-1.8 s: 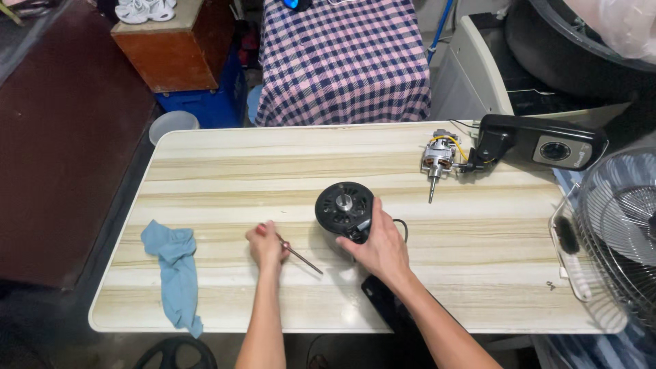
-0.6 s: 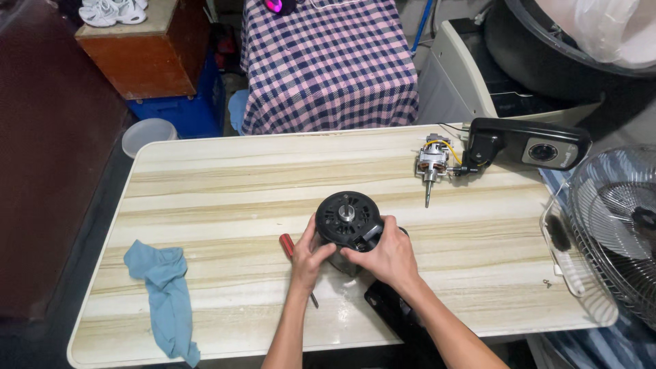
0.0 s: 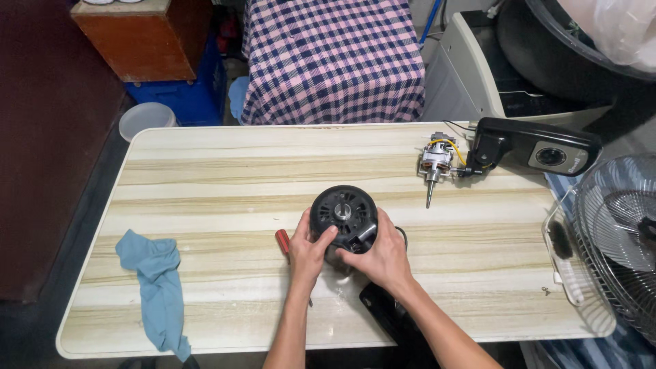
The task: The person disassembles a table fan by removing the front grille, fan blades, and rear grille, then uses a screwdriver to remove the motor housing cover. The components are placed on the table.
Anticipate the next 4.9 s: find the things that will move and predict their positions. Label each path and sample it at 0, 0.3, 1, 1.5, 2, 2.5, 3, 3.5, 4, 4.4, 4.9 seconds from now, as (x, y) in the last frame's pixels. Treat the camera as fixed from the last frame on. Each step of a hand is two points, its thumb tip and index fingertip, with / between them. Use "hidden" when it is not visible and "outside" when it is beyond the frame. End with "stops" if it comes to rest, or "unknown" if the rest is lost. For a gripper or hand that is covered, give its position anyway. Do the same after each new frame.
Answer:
red-handled screwdriver: (287, 250) (287, 250) (287, 250) (287, 250) (287, 250) (287, 250) (287, 250) (290, 264) (318, 260) (316, 262) (334, 260)
black fan body with motor and base: (367, 269) (365, 267) (364, 265) (369, 260) (381, 254) (381, 253) (384, 256) stops
round black vented motor cover: (342, 215) (342, 214) (341, 210) (344, 205) (348, 199) (353, 200) (357, 202) stops
left hand: (335, 226)/(320, 203) (326, 219)/(313, 202) (325, 228)/(319, 202) (333, 211)/(334, 194) (337, 205)/(329, 193) (357, 237)/(338, 186) (354, 228)/(337, 190) (291, 266)/(293, 262) (319, 257)/(321, 251) (318, 259)/(318, 256) (338, 273)/(332, 258)
right hand: (339, 252)/(375, 206) (341, 250)/(375, 207) (336, 244)/(369, 185) (343, 240)/(377, 186) (358, 205)/(381, 185) (373, 233)/(376, 186) (365, 235)/(373, 187) (361, 235)/(374, 180) (352, 244)/(374, 178) (354, 236)/(376, 178) (359, 245)/(381, 179)

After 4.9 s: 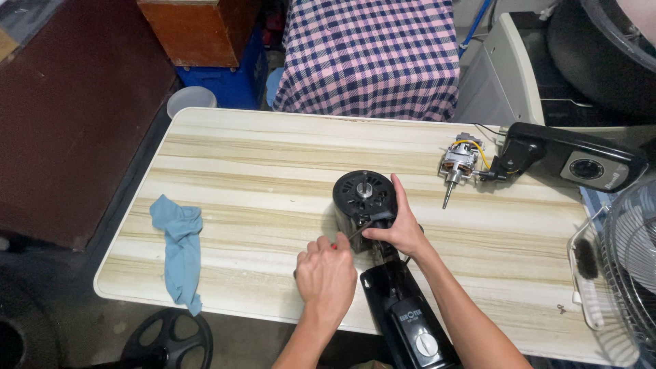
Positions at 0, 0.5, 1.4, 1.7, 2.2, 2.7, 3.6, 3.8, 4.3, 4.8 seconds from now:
red-handled screwdriver: (336, 245) (357, 242) (315, 239) (314, 230) (315, 197) (322, 210) (320, 196) (318, 198) (322, 190) (451, 235)
round black vented motor cover: (364, 195) (361, 197) (362, 194) (360, 193) (365, 191) (353, 193) (349, 190) (351, 191) (367, 177) (506, 240)
left hand: (340, 259)/(336, 244) (362, 242)/(356, 248) (316, 235)/(324, 238) (311, 219)/(315, 221) (301, 194)/(318, 191) (323, 208)/(326, 209) (331, 192)/(326, 202) (332, 186)/(328, 206) (328, 177)/(336, 190) (472, 244)/(456, 229)
right hand: (365, 235)/(394, 174) (373, 238)/(396, 176) (373, 192)/(384, 178) (353, 203)/(385, 166) (360, 202)/(389, 167) (336, 223)/(376, 161) (349, 197)/(383, 159) (344, 216)/(374, 163) (353, 207)/(393, 161) (555, 265)/(507, 235)

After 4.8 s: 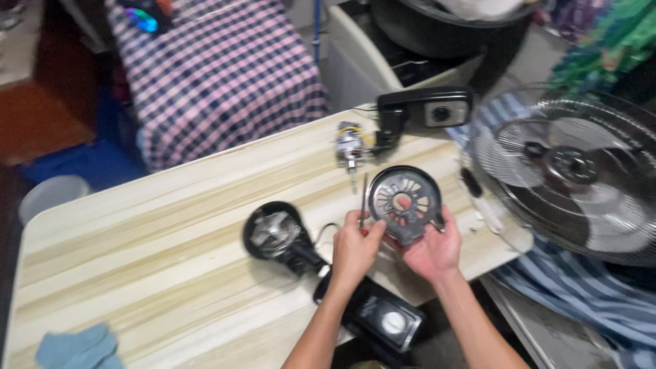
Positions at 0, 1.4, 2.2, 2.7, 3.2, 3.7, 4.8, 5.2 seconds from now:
red-handled screwdriver: (362, 219) (422, 230) (427, 228) (427, 229) (429, 228) (430, 226) (431, 220) (406, 221)
round black vented motor cover: (404, 202) (448, 233) (456, 235) (457, 235) (457, 233) (460, 234) (460, 227) (459, 223)
left hand: (381, 219)/(364, 211) (431, 237)/(420, 232) (439, 231)/(428, 226) (440, 233)/(429, 228) (441, 233)/(430, 228) (441, 230)/(431, 224) (443, 223)/(433, 218) (419, 221)/(406, 215)
right hand: (445, 204)/(404, 196) (466, 218)/(465, 214) (476, 236)/(478, 233) (478, 229)/(481, 228) (479, 224)/(478, 223) (481, 234)/(481, 231) (484, 234)/(490, 233) (453, 227)/(456, 226)

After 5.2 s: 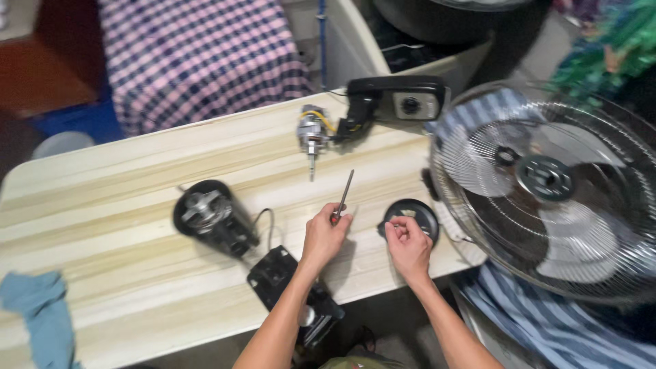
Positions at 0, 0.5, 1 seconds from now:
red-handled screwdriver: (337, 213) (142, 259) (154, 266)
black fan body with motor and base: (250, 256) (232, 254) (219, 244)
left hand: (348, 215)/(340, 208) (153, 255)/(141, 248) (159, 275)/(152, 259)
right hand: (388, 225)/(393, 224) (231, 247)/(243, 226) (205, 241)/(230, 229)

